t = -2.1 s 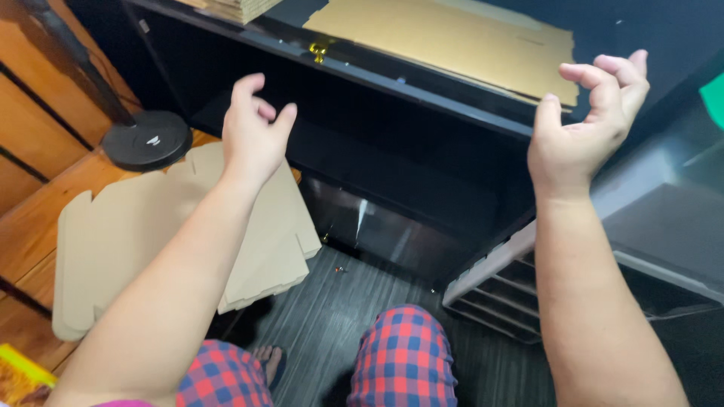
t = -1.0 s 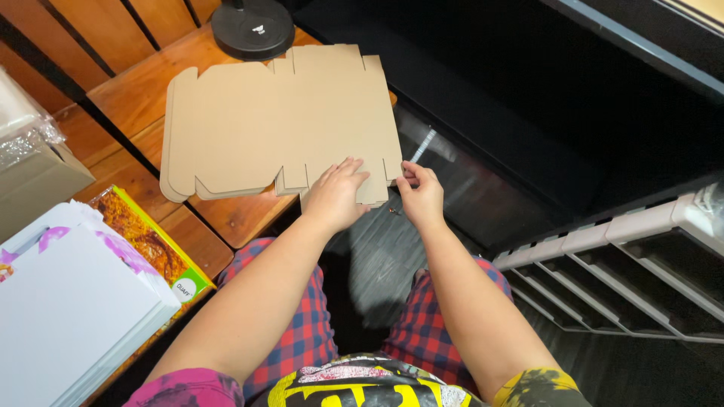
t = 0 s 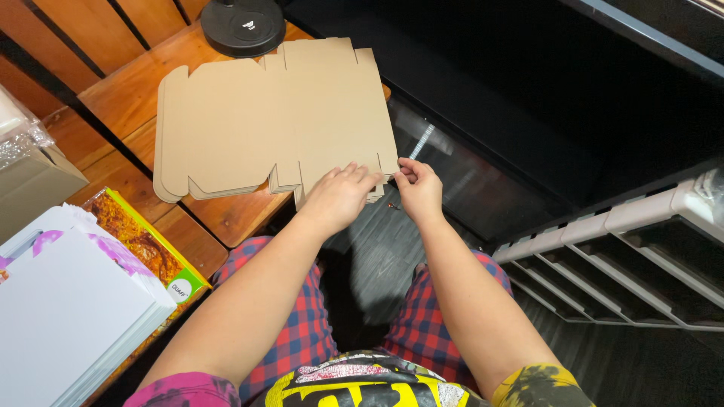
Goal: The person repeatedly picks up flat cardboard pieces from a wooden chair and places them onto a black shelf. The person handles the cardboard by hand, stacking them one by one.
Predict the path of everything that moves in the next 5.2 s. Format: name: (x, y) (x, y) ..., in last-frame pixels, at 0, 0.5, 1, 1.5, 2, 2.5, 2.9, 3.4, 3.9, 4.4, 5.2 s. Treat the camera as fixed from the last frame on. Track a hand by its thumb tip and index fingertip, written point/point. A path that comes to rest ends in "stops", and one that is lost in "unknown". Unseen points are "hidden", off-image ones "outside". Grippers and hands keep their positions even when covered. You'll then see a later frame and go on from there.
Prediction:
flat brown cardboard box blank: (277, 120) (278, 121) (300, 111) (262, 116) (293, 109) (313, 144) (289, 121) (278, 125) (284, 128) (274, 112) outside
left hand: (366, 191)/(378, 178) (373, 187)/(373, 188) (319, 160)/(303, 122) (309, 196)/(276, 175) (250, 178)/(221, 173) (249, 129)/(249, 136) (241, 134)/(234, 138) (253, 148)/(244, 153) (245, 166)/(222, 153) (228, 170)/(199, 144) (414, 7)/outside
right hand: (398, 174)/(401, 160) (398, 175)/(401, 160) (395, 152)/(399, 139) (322, 150)/(334, 125) (359, 152)/(361, 129) (396, 167)/(388, 141) (420, 131)/(396, 138) (346, 155)/(354, 145) (357, 166)/(365, 145) (360, 165)/(363, 135) (684, 67)/outside

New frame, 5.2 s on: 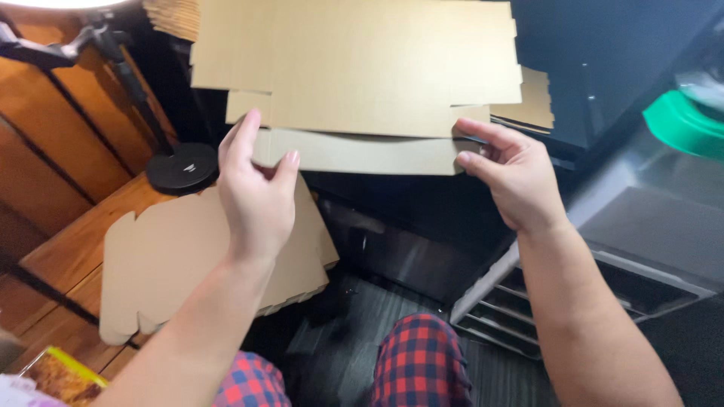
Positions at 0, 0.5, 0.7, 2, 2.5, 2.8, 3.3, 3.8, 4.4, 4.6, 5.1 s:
flat brown cardboard box blank: (356, 79) (450, 41) (453, 44) (447, 72) (448, 71) (448, 71) (447, 71) (448, 71) (442, 78) stops
left hand: (290, 155)/(254, 114) (352, 67)/(352, 35) (357, 66)/(365, 39) (371, 85)/(371, 74) (370, 87)/(368, 71) (371, 85)/(368, 74) (373, 85)/(370, 75) (374, 86)/(371, 75) (359, 83)/(352, 57) (322, 128)/(318, 109) (293, 268)/(289, 254)
right hand: (456, 159)/(460, 123) (512, 96)/(512, 73) (510, 96)/(510, 76) (501, 123)/(504, 106) (498, 124)/(504, 110) (496, 124)/(503, 112) (497, 123)/(505, 114) (498, 123)/(505, 114) (533, 91)/(552, 92) (525, 93)/(534, 96) (349, 231)/(350, 228)

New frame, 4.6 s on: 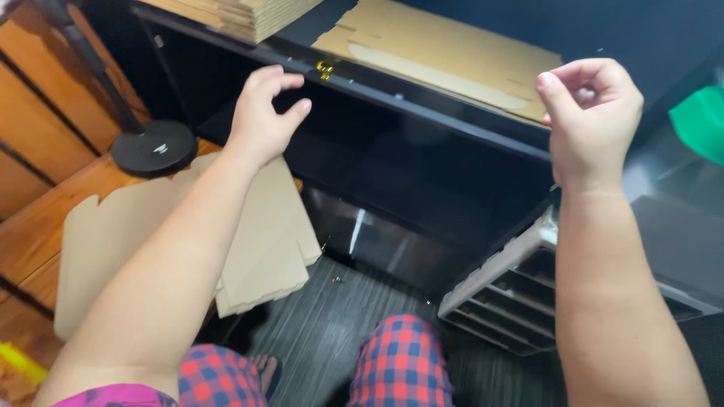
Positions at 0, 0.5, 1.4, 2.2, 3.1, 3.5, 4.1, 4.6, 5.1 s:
flat brown cardboard box blank: (181, 243) (181, 243) (181, 243) (181, 243) (188, 233) (188, 231) stops
left hand: (306, 103)/(302, 80) (273, 254)/(269, 240) (289, 292)/(282, 253) (289, 289)/(284, 255) (290, 268)/(293, 257) (294, 279)/(290, 261) (311, 249)/(309, 230) (313, 247)/(308, 230) (306, 233)/(305, 232)
right hand: (544, 75)/(555, 79) (334, 219)/(336, 216) (325, 250)/(324, 241) (324, 251)/(323, 242) (322, 250)/(323, 238) (325, 248)/(323, 238) (317, 246)/(321, 235) stops

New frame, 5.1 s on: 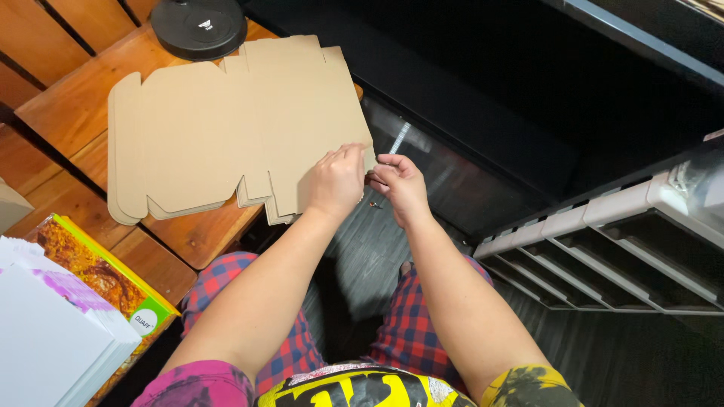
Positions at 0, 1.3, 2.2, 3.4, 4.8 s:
flat brown cardboard box blank: (243, 130) (197, 145) (208, 153) (262, 147) outside
left hand: (362, 155)/(360, 155) (158, 217)/(165, 218) (155, 193)/(173, 182) (183, 183)/(162, 178) (134, 140)/(28, 118)
right hand: (374, 167)/(380, 157) (257, 150)/(269, 146) (270, 164)/(274, 159) (368, 154)/(378, 154) (483, 101)/(514, 80)

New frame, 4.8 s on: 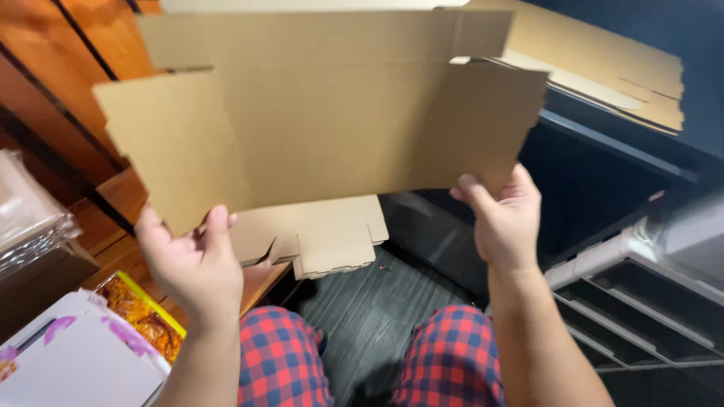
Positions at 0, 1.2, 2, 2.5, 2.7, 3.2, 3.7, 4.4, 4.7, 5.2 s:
flat brown cardboard box blank: (328, 113) (569, 25) (564, 48) (563, 49) (562, 48) (528, 65) stops
left hand: (212, 209)/(153, 195) (436, 23)/outside (442, 32)/(428, 9) (444, 37)/(439, 24) (441, 40)/(435, 30) (436, 40)/(432, 33) (349, 199)/(345, 192) (357, 262)/(353, 235) (363, 276)/(357, 236) (363, 273)/(357, 237)
right hand: (463, 177)/(483, 162) (662, 87)/(720, 43) (663, 102)/(658, 97) (658, 111)/(653, 100) (653, 109)/(652, 102) (688, 105)/(697, 84) (497, 167)/(499, 165) (387, 233)/(389, 223) stops

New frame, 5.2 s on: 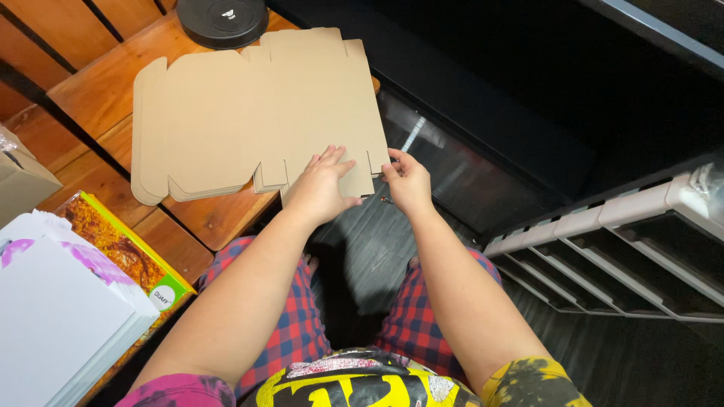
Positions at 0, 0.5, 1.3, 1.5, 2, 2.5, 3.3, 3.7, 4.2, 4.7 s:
flat brown cardboard box blank: (260, 115) (262, 115) (261, 110) (264, 95) (207, 108) (222, 108) (297, 150) (281, 108) (279, 115) (284, 115)
left hand: (358, 204)/(353, 163) (363, 182)/(361, 165) (329, 149)/(336, 130) (281, 139)/(283, 135) (227, 173)/(201, 153) (229, 168)/(259, 176) (229, 126)/(225, 130) (220, 119)/(207, 123) (229, 143)/(215, 149) (239, 167)/(227, 148)
right hand: (386, 166)/(388, 150) (383, 166)/(387, 151) (391, 162)/(395, 148) (381, 149)/(382, 137) (292, 131)/(302, 125) (301, 138)/(306, 120) (391, 155)/(377, 135) (467, 110)/(392, 119) (364, 144)/(372, 131) (371, 159)/(379, 137)

